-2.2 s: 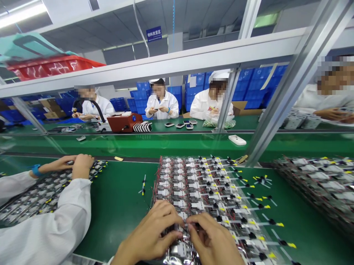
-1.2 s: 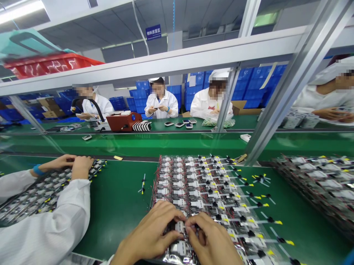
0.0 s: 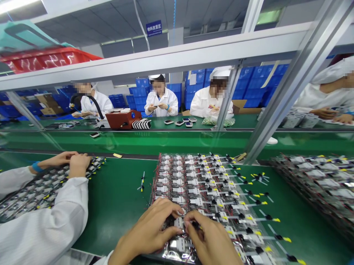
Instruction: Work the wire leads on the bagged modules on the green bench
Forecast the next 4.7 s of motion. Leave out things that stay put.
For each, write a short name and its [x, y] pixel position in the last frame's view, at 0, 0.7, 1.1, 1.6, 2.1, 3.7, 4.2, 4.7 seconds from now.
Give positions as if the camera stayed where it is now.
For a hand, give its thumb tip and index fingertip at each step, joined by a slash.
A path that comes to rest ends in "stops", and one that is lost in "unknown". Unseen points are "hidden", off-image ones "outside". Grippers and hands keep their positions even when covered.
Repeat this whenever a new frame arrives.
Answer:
white ribbon cable with black part and yellow tab: hidden hidden hidden hidden hidden [194, 215] [190, 212] [187, 209]
left hand: [183, 231]/[181, 219] [184, 231]/[182, 218] [183, 231]/[182, 219] [184, 231]/[183, 218] [183, 229]/[182, 217] [182, 230]/[179, 224] [179, 224]/[176, 217] [178, 224]/[178, 218]
right hand: [190, 221]/[185, 228] [190, 222]/[184, 229] [189, 221]/[184, 229] [191, 222]/[185, 229] [191, 221]/[185, 227] [192, 223]/[188, 206] unknown

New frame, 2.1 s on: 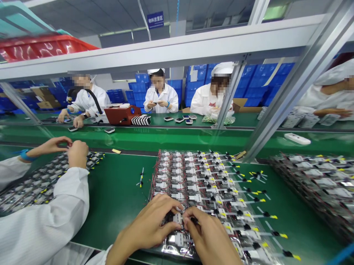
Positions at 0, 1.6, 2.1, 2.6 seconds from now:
white ribbon cable with black part and yellow tab: hidden [193, 211] [189, 208] [186, 205]
left hand: [182, 224]/[181, 213] [180, 226]/[177, 220] [177, 219]/[174, 213] [177, 220]/[176, 214]
right hand: [189, 217]/[183, 223] [190, 219]/[186, 202] unknown

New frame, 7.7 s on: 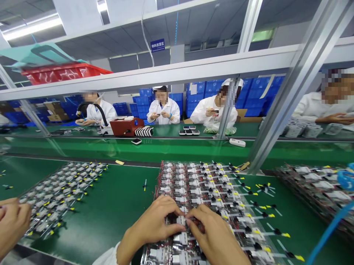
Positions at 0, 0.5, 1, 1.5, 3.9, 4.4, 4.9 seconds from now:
white ribbon cable with black part and yellow tab: [195, 222] [194, 222] [196, 221] [195, 221] hidden [200, 238] [200, 238]

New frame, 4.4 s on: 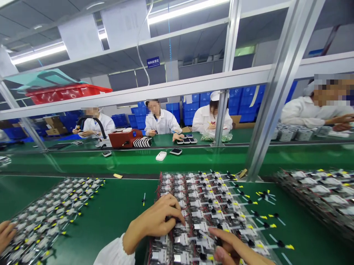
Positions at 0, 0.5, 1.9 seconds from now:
white ribbon cable with black part and yellow tab: hidden [221, 229] [194, 221]
left hand: [172, 219]/[186, 227] [172, 223]/[190, 232] [184, 227]/[183, 220]

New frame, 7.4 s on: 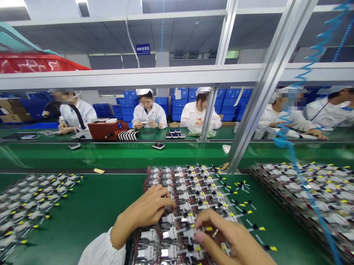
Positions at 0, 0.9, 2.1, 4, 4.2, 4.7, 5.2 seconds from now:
white ribbon cable with black part and yellow tab: hidden [178, 196] [178, 197] [175, 203] [183, 199] [186, 215] hidden
left hand: [161, 205]/[174, 211] [169, 210]/[170, 200] [170, 211]/[169, 203] [175, 219]/[170, 206] [173, 216]/[174, 204] [169, 211]/[173, 206] [172, 207]/[173, 204]

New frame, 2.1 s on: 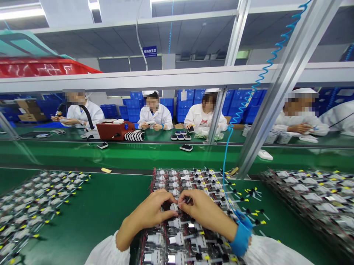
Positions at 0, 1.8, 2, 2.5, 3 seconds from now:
white ribbon cable with black part and yellow tab: [185, 201] [182, 207] [191, 203] [194, 220] hidden
left hand: [177, 214]/[176, 206] [182, 224]/[177, 210] [180, 220]/[181, 208] [177, 215]/[180, 209] [179, 211]/[180, 208]
right hand: [183, 204]/[178, 207] [178, 210]/[178, 217] [187, 202]/[182, 196] [288, 240]/[278, 236] [270, 218]/[266, 201]

